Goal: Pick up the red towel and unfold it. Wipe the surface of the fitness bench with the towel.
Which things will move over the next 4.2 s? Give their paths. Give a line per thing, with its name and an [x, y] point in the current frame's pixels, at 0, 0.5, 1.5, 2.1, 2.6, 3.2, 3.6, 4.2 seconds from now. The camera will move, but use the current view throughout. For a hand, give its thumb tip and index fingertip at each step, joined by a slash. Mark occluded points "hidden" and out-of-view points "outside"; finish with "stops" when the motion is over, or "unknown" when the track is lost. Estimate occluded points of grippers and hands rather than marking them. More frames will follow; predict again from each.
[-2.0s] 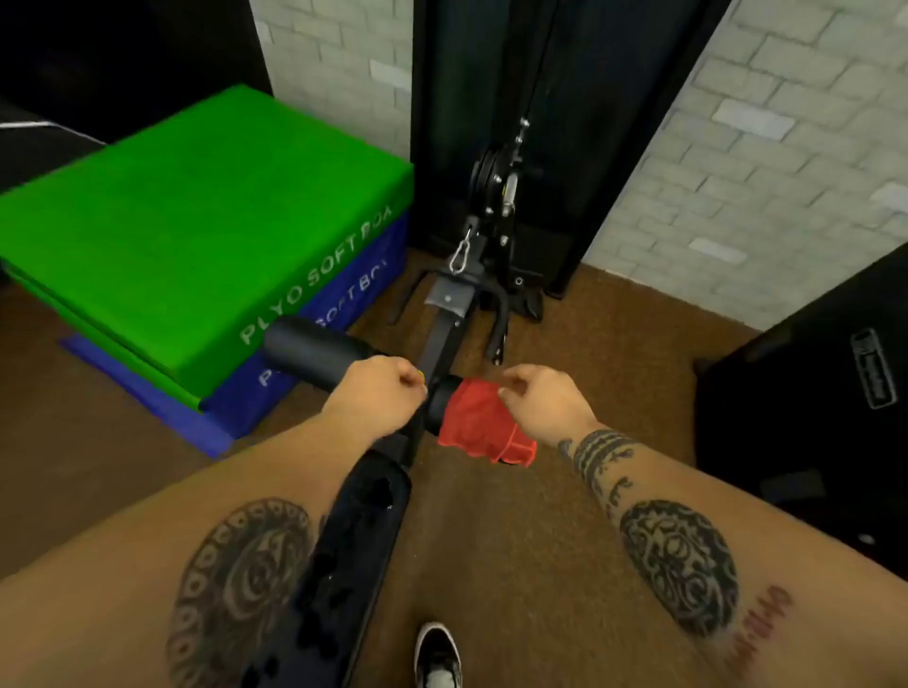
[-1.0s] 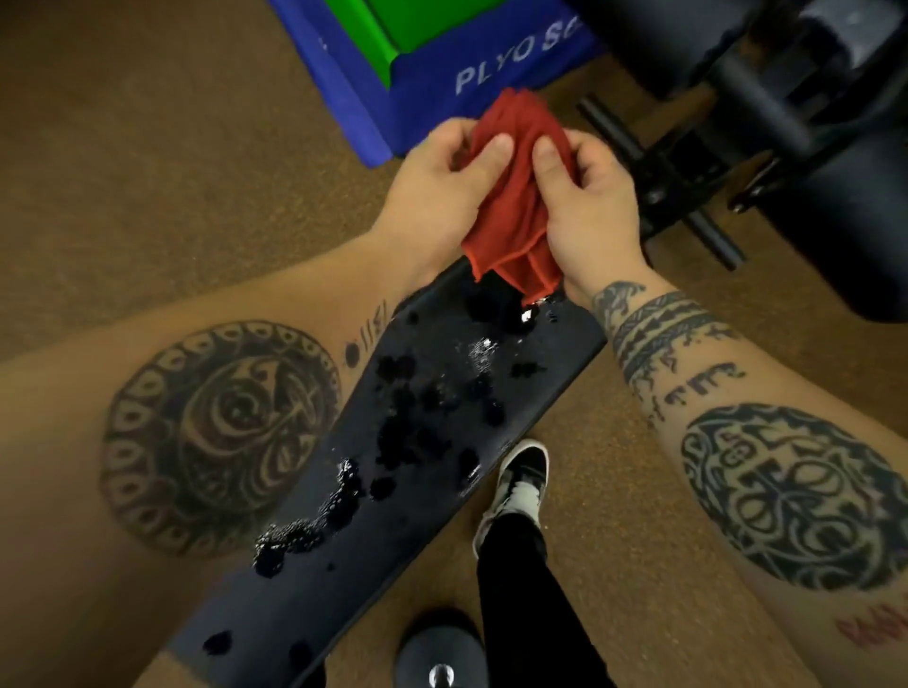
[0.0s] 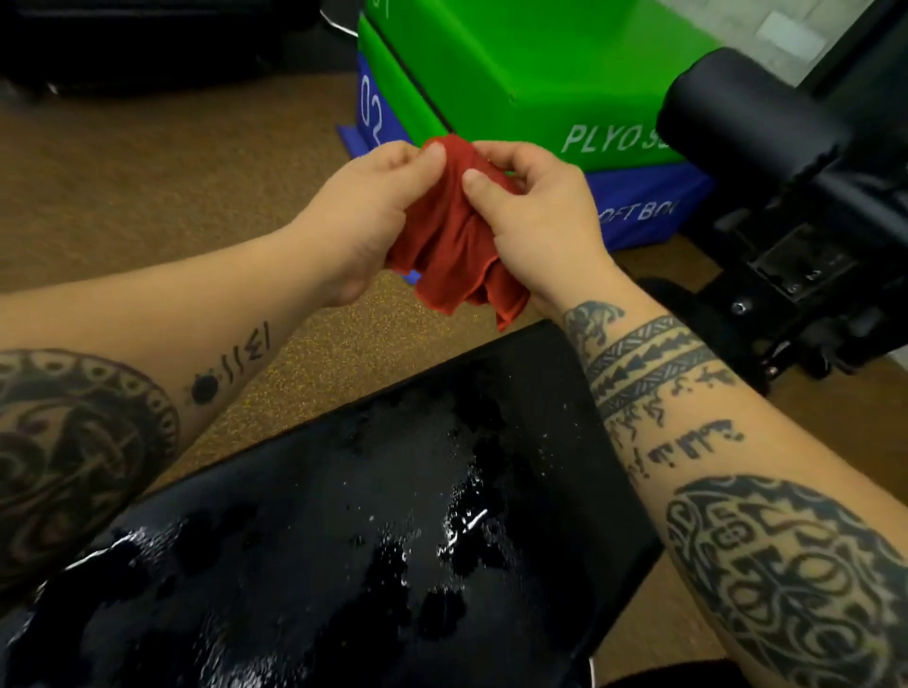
red towel: [454, 234] [309, 441] [49, 641] [49, 568] [107, 624] [81, 648] [36, 670] outside
left hand: [444, 151]/[453, 178] [279, 310]/[282, 300] outside outside outside outside outside outside
right hand: [462, 175]/[462, 156] [353, 333]/[336, 354] [73, 658]/[23, 623] [57, 575]/[31, 556] outside outside outside outside

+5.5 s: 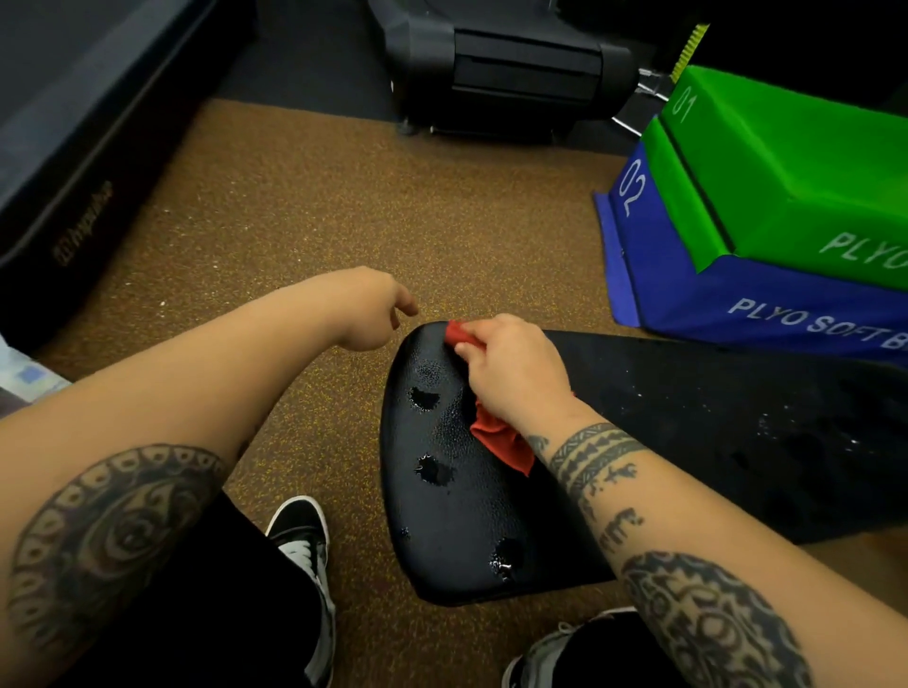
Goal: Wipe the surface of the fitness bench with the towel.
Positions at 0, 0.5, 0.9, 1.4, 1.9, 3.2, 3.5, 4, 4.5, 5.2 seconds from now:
red towel: [490, 414] [447, 435] [452, 474] [409, 552] [508, 594] [598, 484] [595, 464] [618, 516] [594, 529] [642, 568]
left hand: [375, 317]/[420, 309] [411, 359]/[431, 324] [431, 365]/[448, 316] [428, 405]/[443, 354] [460, 380]/[463, 322] [507, 361]/[535, 334] [497, 366]/[522, 335] [504, 394]/[526, 357] [511, 415]/[536, 378] [498, 398]/[492, 389]
right hand: [457, 342]/[455, 329] [413, 423]/[392, 407] [419, 462]/[396, 444] [395, 563]/[371, 544] [511, 606]/[479, 588] [569, 426]/[557, 408] [571, 407]/[561, 393] [562, 463]/[547, 458] [574, 512]/[557, 510] [593, 505]/[573, 487]

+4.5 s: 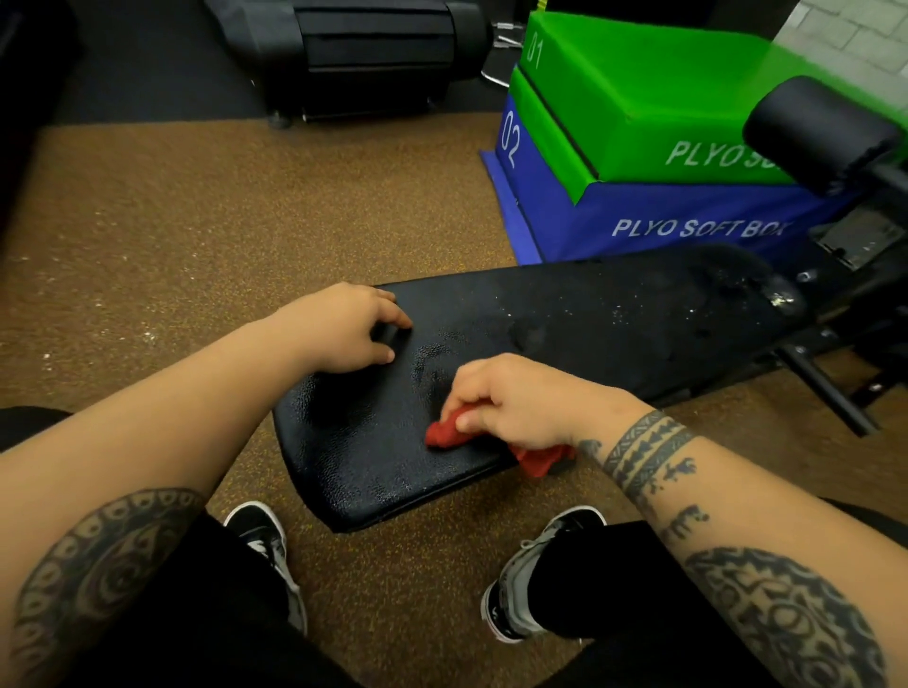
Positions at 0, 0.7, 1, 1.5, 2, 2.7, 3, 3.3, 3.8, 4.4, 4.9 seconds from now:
red towel: [475, 431] [512, 448] [463, 413] [444, 326] [402, 258] [412, 228] [456, 248] [499, 249] [566, 304] [501, 280] [468, 286]
left hand: [393, 358]/[412, 321] [375, 346]/[371, 340] [359, 321]/[365, 307] [345, 272]/[370, 270] [408, 199]/[411, 218] [396, 170]/[427, 191] [448, 185]/[437, 201] [482, 204]/[486, 197] [473, 272]/[468, 264] [430, 310]/[443, 277] [396, 302]/[405, 276]
right hand: [456, 423]/[443, 425] [463, 410]/[448, 400] [422, 396]/[408, 376] [409, 285]/[409, 272] [414, 215]/[407, 201] [424, 206]/[437, 177] [463, 216]/[458, 202] [504, 200]/[498, 202] [543, 270]/[550, 266] [497, 280]/[507, 274] [468, 288]/[468, 277]

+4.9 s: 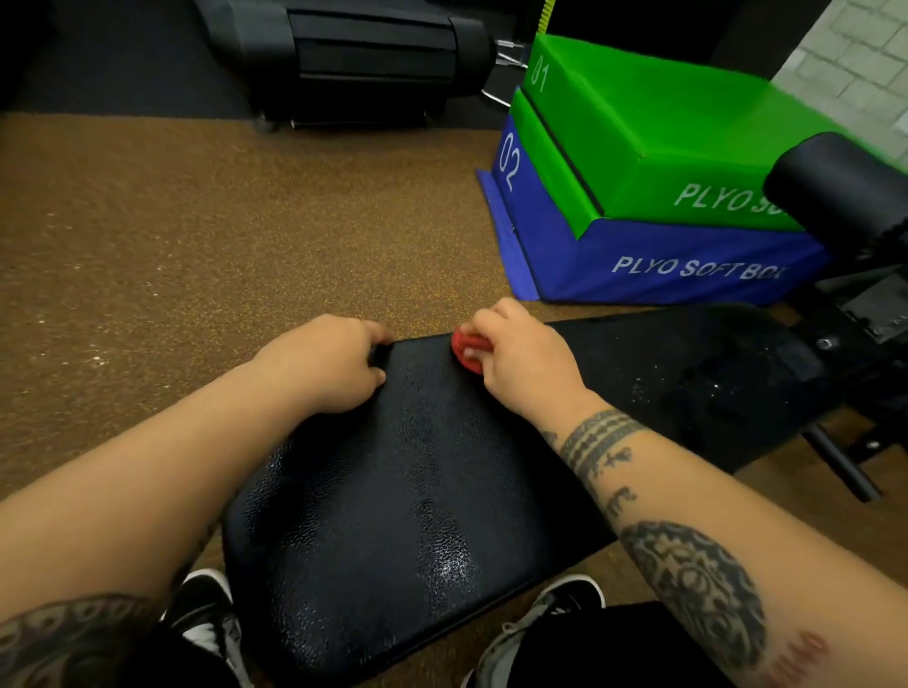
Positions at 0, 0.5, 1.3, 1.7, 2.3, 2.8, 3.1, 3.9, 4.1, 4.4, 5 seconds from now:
red towel: [470, 350] [430, 348] [456, 626] [690, 515] [692, 454] [689, 472] [613, 478] [634, 444] [610, 385] [579, 369] [571, 444]
left hand: [384, 371]/[396, 335] [349, 379]/[360, 345] [406, 420]/[419, 390] [509, 433]/[510, 402] [546, 390]/[535, 331] [544, 391]/[540, 330] [546, 394]/[541, 331] [530, 385]/[535, 334] [519, 381]/[533, 334] stops
right hand: [469, 353]/[470, 340] [426, 354]/[422, 341] [459, 643]/[429, 623] [688, 467]/[683, 445] [687, 459]/[688, 445] [685, 441]/[681, 424] [608, 500]/[600, 476] [618, 420]/[609, 397] [606, 387]/[600, 368] [575, 386]/[566, 363] [571, 467]/[561, 442]

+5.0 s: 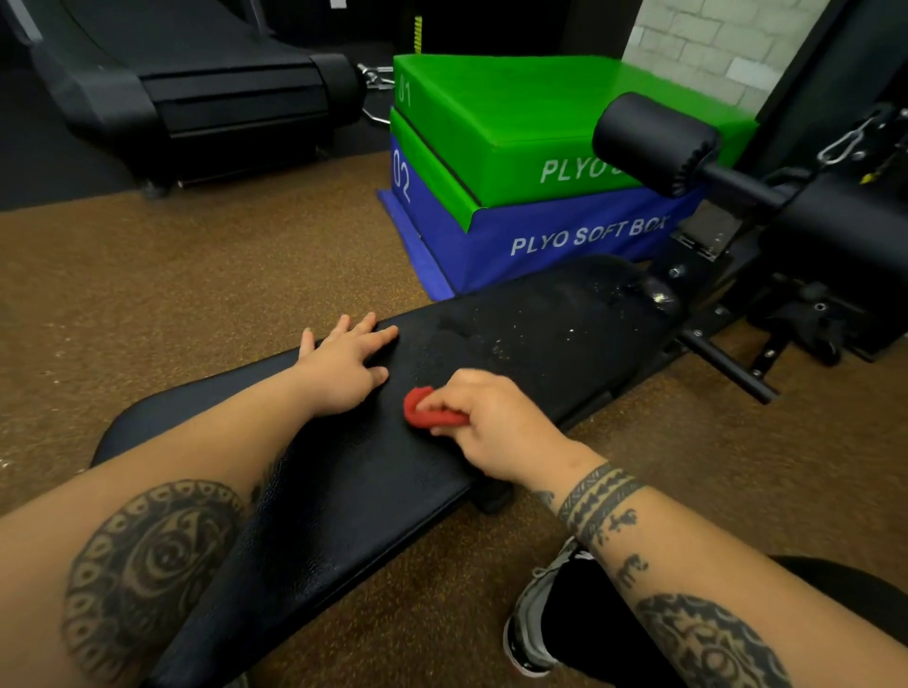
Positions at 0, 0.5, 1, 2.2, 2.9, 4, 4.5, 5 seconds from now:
red towel: [428, 410] [465, 448] [418, 468] [400, 343] [433, 310] [480, 294] [492, 270] [519, 348]
left hand: [384, 369]/[396, 322] [383, 370]/[395, 323] [378, 331]/[396, 323] [411, 317]/[389, 310] [438, 278]/[418, 277] [488, 278]/[472, 266] [497, 228]/[489, 234] [424, 342]/[410, 318]
right hand: [433, 431]/[419, 411] [451, 445]/[443, 421] [395, 423]/[398, 415] [483, 404]/[499, 367] [493, 418]/[497, 362] [496, 421]/[498, 358] [526, 302]/[538, 279] [508, 342]/[515, 335]

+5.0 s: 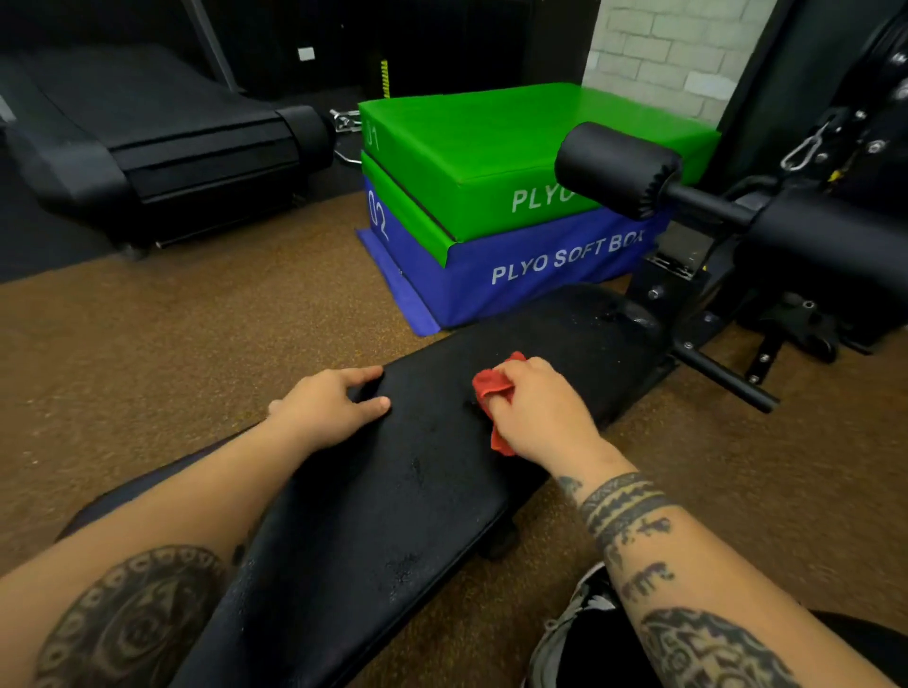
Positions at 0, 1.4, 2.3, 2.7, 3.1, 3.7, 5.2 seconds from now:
red towel: [497, 397] [409, 466] [513, 452] [552, 417] [593, 394] [594, 375] [541, 367]
left hand: [396, 403]/[382, 374] [381, 412]/[379, 363] [458, 383]/[479, 390] [552, 399]/[544, 393] [587, 343]/[579, 358] [451, 357]/[445, 351] [450, 358]/[446, 352]
right hand: [484, 394]/[492, 383] [438, 488]/[399, 473] [508, 425]/[497, 407] [568, 359]/[565, 378] [611, 331]/[580, 352] [561, 392]/[572, 379] [548, 359]/[515, 360]

